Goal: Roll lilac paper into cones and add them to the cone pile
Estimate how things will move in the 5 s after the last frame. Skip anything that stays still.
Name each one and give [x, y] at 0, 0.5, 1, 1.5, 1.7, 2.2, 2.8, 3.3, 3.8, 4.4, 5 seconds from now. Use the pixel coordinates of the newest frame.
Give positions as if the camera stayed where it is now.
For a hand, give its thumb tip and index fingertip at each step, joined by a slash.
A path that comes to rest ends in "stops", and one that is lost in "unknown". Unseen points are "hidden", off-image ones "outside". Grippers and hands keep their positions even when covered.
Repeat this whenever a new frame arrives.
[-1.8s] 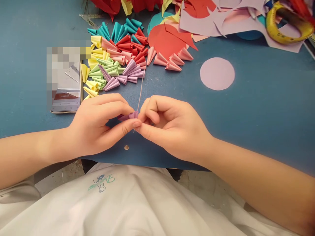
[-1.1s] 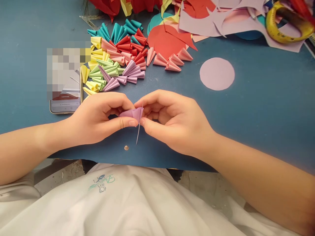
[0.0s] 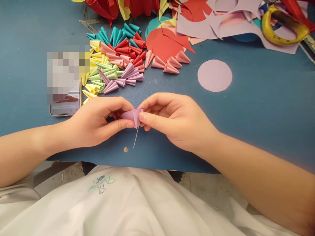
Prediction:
lilac paper piece rolled into a cone: [132, 117] [133, 114] [131, 111] [132, 113] [132, 113] [132, 116] [136, 111] [134, 114] [130, 112] [130, 108] [127, 108]
thin metal needle: [137, 132] [136, 130] [135, 126] [135, 129] [133, 131] [128, 131] hidden hidden [161, 95] [139, 108] [146, 106]
left hand: [132, 124]/[133, 122] [135, 120]/[137, 115] [138, 116]/[137, 114] [133, 119]/[143, 110] [129, 120]/[145, 110] [130, 124]/[153, 117] [132, 125]/[138, 122] [131, 128]/[135, 128] [129, 114]/[128, 103] [134, 113]/[128, 100] [135, 119]/[131, 107]
right hand: [131, 122]/[139, 116] [130, 121]/[145, 116] [136, 114]/[140, 111] [130, 122]/[142, 105] [130, 119]/[140, 111] [129, 127]/[143, 119] [137, 123]/[144, 129] [138, 125]/[138, 135] [188, 81]/[198, 95] [141, 101]/[153, 105] [138, 115]/[151, 109]

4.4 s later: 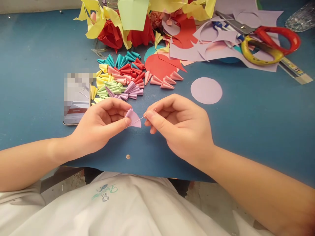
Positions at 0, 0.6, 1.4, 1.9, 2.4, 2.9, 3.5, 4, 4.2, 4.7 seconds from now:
lilac paper piece rolled into a cone: [133, 119] [130, 118] [133, 122] [132, 124] [130, 126] [131, 123] stops
thin metal needle: [140, 119] [146, 117] [152, 123] [146, 128] [143, 127] [144, 125] [123, 144] [143, 121] [144, 116] [124, 145]
left hand: [136, 122]/[131, 112] [137, 128]/[134, 117] [139, 131]/[133, 127] [141, 134]/[132, 129] [141, 133]/[131, 132] [143, 135]/[128, 129] [144, 133]/[136, 138] [139, 137]/[124, 136] [136, 135]/[121, 134] [143, 138]/[127, 136]
right hand: [142, 113]/[153, 116] [139, 125]/[150, 119] [137, 132]/[137, 130] [137, 133]/[137, 139] [135, 134]/[142, 140] [134, 135]/[138, 136] [133, 131]/[140, 138] [132, 131]/[139, 131] [130, 128]/[139, 131] [130, 126]/[146, 130]

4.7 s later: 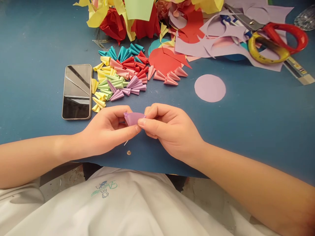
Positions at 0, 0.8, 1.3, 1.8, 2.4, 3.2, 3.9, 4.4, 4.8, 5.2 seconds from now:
lilac paper piece rolled into a cone: [133, 119] [133, 118] [135, 116] [137, 114] [137, 116] [138, 116] [137, 117] [137, 121] [133, 126] [131, 129]
thin metal needle: [127, 141] [129, 137] [149, 117] [156, 114] [152, 117] [126, 137] [128, 137] [140, 130] [138, 130] [137, 134]
left hand: [146, 134]/[129, 132] [143, 128]/[138, 131] [143, 128]/[134, 127] [142, 122]/[131, 114] [144, 124]/[128, 123] [148, 132]/[129, 122] [144, 127]/[127, 122] [139, 129]/[142, 119] [136, 126]/[133, 131] [140, 131]/[131, 137]
right hand: [134, 121]/[149, 126] [137, 122]/[140, 124] [139, 123]/[136, 122] [142, 119]/[141, 121] [141, 122]/[143, 125] [138, 123]/[145, 125] [139, 126]/[139, 121] [139, 124]/[140, 127] [134, 131]/[136, 133] [128, 140]/[138, 137]

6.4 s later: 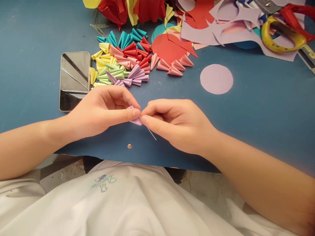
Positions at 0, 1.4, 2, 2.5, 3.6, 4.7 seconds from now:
lilac paper piece rolled into a cone: [136, 119] [143, 118] [145, 117] [141, 124] stops
thin metal needle: [150, 131] [166, 106] [167, 105] [165, 104] [158, 109] [156, 97]
left hand: [142, 114]/[140, 114] [143, 121]/[126, 124] [146, 122]/[130, 114] [143, 122]/[137, 119] [138, 123]/[137, 121] [142, 129]/[144, 124]
right hand: [138, 122]/[144, 129] [143, 117]/[146, 118] [142, 119]/[148, 123] [141, 117]/[148, 120] [140, 124]/[141, 124] [137, 123]/[145, 127]

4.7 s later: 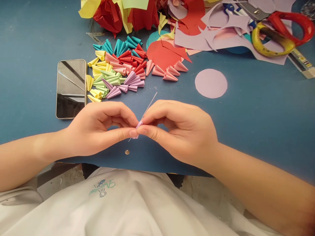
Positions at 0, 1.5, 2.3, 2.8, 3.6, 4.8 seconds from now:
lilac paper piece rolled into a cone: [138, 128] hidden [117, 101] stops
thin metal needle: [147, 110] hidden hidden [212, 60] stops
lilac paper circle: [211, 83] hidden [188, 87] [193, 94] [142, 122] [136, 108]
left hand: [138, 136]/[139, 131] [117, 101]/[122, 98] [122, 120]/[120, 114] [128, 136]/[130, 132] [127, 126]/[138, 119] [121, 124]/[132, 120]
right hand: [133, 131]/[141, 135] [179, 78]/[176, 76] [175, 92]/[175, 97] [178, 113]/[185, 102] [152, 128]/[137, 129] [149, 125]/[141, 122]

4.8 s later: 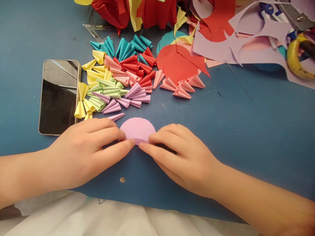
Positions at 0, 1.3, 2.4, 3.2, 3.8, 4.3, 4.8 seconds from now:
lilac paper circle: [137, 131] [137, 131] [136, 139] [138, 151] [142, 150] [141, 147] [141, 150]
left hand: [117, 148]/[131, 143] [122, 153]/[132, 146] [119, 157]/[116, 153] [123, 166]/[128, 156] [126, 167]/[127, 161] [121, 165]/[138, 158] [124, 176]/[131, 175]
right hand: [151, 150]/[141, 145] [147, 151]/[144, 155] [151, 153]/[159, 156] [140, 172]/[141, 159] [153, 167]/[146, 170] [147, 155]/[141, 148] [149, 162]/[148, 165]

